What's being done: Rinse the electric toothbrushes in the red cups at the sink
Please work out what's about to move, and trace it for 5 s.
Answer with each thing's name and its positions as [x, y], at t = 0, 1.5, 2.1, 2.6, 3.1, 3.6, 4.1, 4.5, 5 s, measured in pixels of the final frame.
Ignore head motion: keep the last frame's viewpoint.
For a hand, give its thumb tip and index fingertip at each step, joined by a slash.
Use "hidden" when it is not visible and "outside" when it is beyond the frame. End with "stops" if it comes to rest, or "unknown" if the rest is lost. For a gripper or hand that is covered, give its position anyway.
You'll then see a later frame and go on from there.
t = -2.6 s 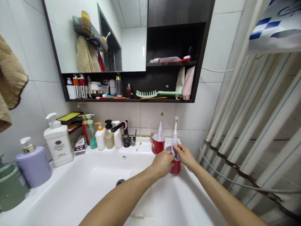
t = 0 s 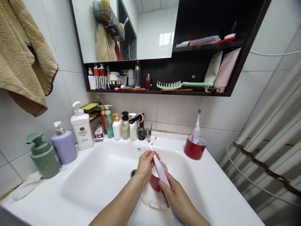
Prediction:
plain pink-and-blue electric toothbrush: [164, 181] [163, 183] [162, 191] [166, 178] [168, 177] [161, 183] [162, 183] stops
toothbrush head with worn pale bristles: [150, 144] [147, 146] [144, 152] [162, 140] [160, 141] stops
toothbrush head with yellow bristles: [154, 140] [154, 140] [154, 140] [154, 140] [157, 139] [145, 148] [146, 146] [148, 145] [150, 146]
left hand: [155, 152]/[155, 154] [152, 152]/[151, 152] [146, 150]/[147, 151] [163, 143]/[162, 143] [158, 144]/[156, 143] [151, 151]/[149, 154] [151, 151]/[153, 151] [153, 151]/[154, 153] [155, 152]/[155, 152]
right hand: [160, 180]/[157, 178] [160, 180]/[154, 176] [160, 182]/[157, 187] [164, 176]/[159, 173] [166, 176]/[161, 169] [160, 184]/[156, 177] [160, 184]/[156, 177] [160, 184]/[157, 176] [160, 182]/[156, 181]

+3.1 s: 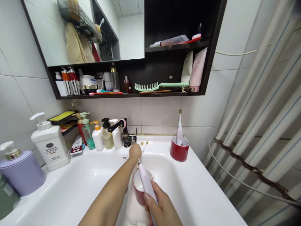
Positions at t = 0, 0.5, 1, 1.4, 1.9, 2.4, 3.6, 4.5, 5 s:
plain pink-and-blue electric toothbrush: [149, 191] [140, 201] [140, 202] [142, 200] [142, 202] [142, 201] [169, 205] [167, 205] [165, 202]
toothbrush head with yellow bristles: [142, 144] [125, 159] [126, 156] [128, 155] [130, 156] [132, 155] [186, 152] [184, 154] [181, 154]
left hand: [142, 150]/[139, 150] [130, 163]/[128, 166] [129, 163]/[131, 163] [132, 163]/[133, 164] [133, 163]/[134, 164] [134, 163]/[136, 165] [165, 210]/[170, 209] [167, 212]/[169, 216] [169, 213]/[170, 210]
right hand: [144, 192]/[141, 183] [138, 205]/[135, 194] [137, 204]/[135, 194] [138, 204]/[136, 192] [136, 203]/[135, 199] [137, 202]/[136, 201] [184, 163]/[175, 161] [180, 163]/[175, 167] [177, 163]/[173, 169]

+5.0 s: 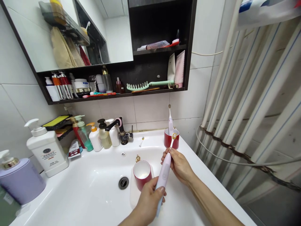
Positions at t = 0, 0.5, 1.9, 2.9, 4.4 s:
plain pink-and-blue electric toothbrush: [162, 180] [152, 170] [140, 186] [139, 187] [139, 183]
toothbrush head with yellow bristles: [173, 141] [152, 131] [124, 147] stops
left hand: [165, 187]/[166, 186] [157, 174]/[159, 172] [129, 153]/[132, 156] [128, 153]/[131, 157] [128, 153]/[131, 154]
right hand: [169, 148]/[167, 153] [153, 163]/[150, 163] [138, 181]/[137, 190] [138, 180]/[134, 187] [138, 183]/[137, 188]

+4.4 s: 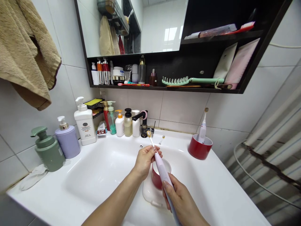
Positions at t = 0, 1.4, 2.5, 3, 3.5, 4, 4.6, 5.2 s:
plain pink-and-blue electric toothbrush: [166, 180] [164, 177] [165, 176] [166, 180] [165, 184] [163, 185] [166, 183] [175, 179]
toothbrush head with yellow bristles: [151, 139] [149, 140] [150, 139] [150, 139] [151, 139] [149, 140] [151, 139] [172, 130]
left hand: [157, 147]/[159, 149] [156, 147]/[158, 149] [156, 147]/[159, 149] [157, 147]/[157, 149] [157, 147]/[159, 149] [154, 145]/[155, 148] [154, 146]/[157, 151] [162, 154]/[164, 153]
right hand: [164, 180]/[161, 184] [164, 180]/[160, 171] [164, 180]/[160, 168] [163, 181]/[158, 175] [164, 179]/[161, 187] [164, 179]/[156, 181] [166, 183]/[157, 184] [174, 169]/[169, 168]

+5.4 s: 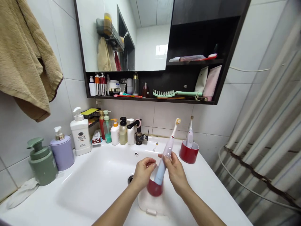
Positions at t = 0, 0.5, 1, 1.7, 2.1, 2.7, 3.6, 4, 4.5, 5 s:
Hello Kitty electric toothbrush: [190, 139] [190, 139] [190, 139] [190, 139] [190, 139] [190, 139] [177, 155] [160, 158] [148, 171] [158, 184]
plain pink-and-blue electric toothbrush: [164, 161] [157, 162] [169, 138] [169, 133] stops
red cup with gold ornament: [189, 153] [189, 153] [189, 153] [189, 153] [189, 153] [184, 157] [175, 166] [163, 174] [158, 174] [157, 169]
red cup with gold ornament: [155, 185] [156, 185] [171, 151] [170, 145] stops
toothbrush head with yellow bristles: [176, 126] [159, 140] [168, 119] [166, 117] stops
left hand: [155, 164]/[157, 163] [154, 187]/[156, 187] [170, 151]/[173, 152] [168, 145]/[170, 141] [168, 150]/[162, 136] [171, 127]/[181, 146] [199, 154]/[190, 150] [173, 155]/[171, 152] [150, 153]/[148, 152] [151, 153]/[152, 155]
right hand: [164, 156]/[162, 153] [157, 163]/[156, 165] [174, 144]/[176, 141] [174, 145]/[177, 140] [182, 148]/[187, 137] [201, 133]/[191, 146] [182, 176]/[182, 171] [166, 178]/[166, 173] [159, 177]/[158, 176] [157, 177]/[153, 181]

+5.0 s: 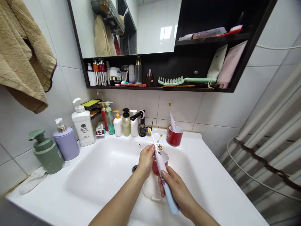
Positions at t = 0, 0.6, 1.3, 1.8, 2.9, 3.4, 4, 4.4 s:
Hello Kitty electric toothbrush: [163, 176] [161, 180] [161, 177] [161, 176] [160, 180] [160, 181] stops
left hand: [156, 146]/[157, 148] [154, 146]/[156, 148] [154, 147]/[155, 148] [152, 148]/[153, 148] [151, 148]/[151, 148] stops
right hand: [162, 170]/[159, 174] [158, 173]/[157, 179] [157, 174]/[157, 181] [158, 173]/[157, 180] stops

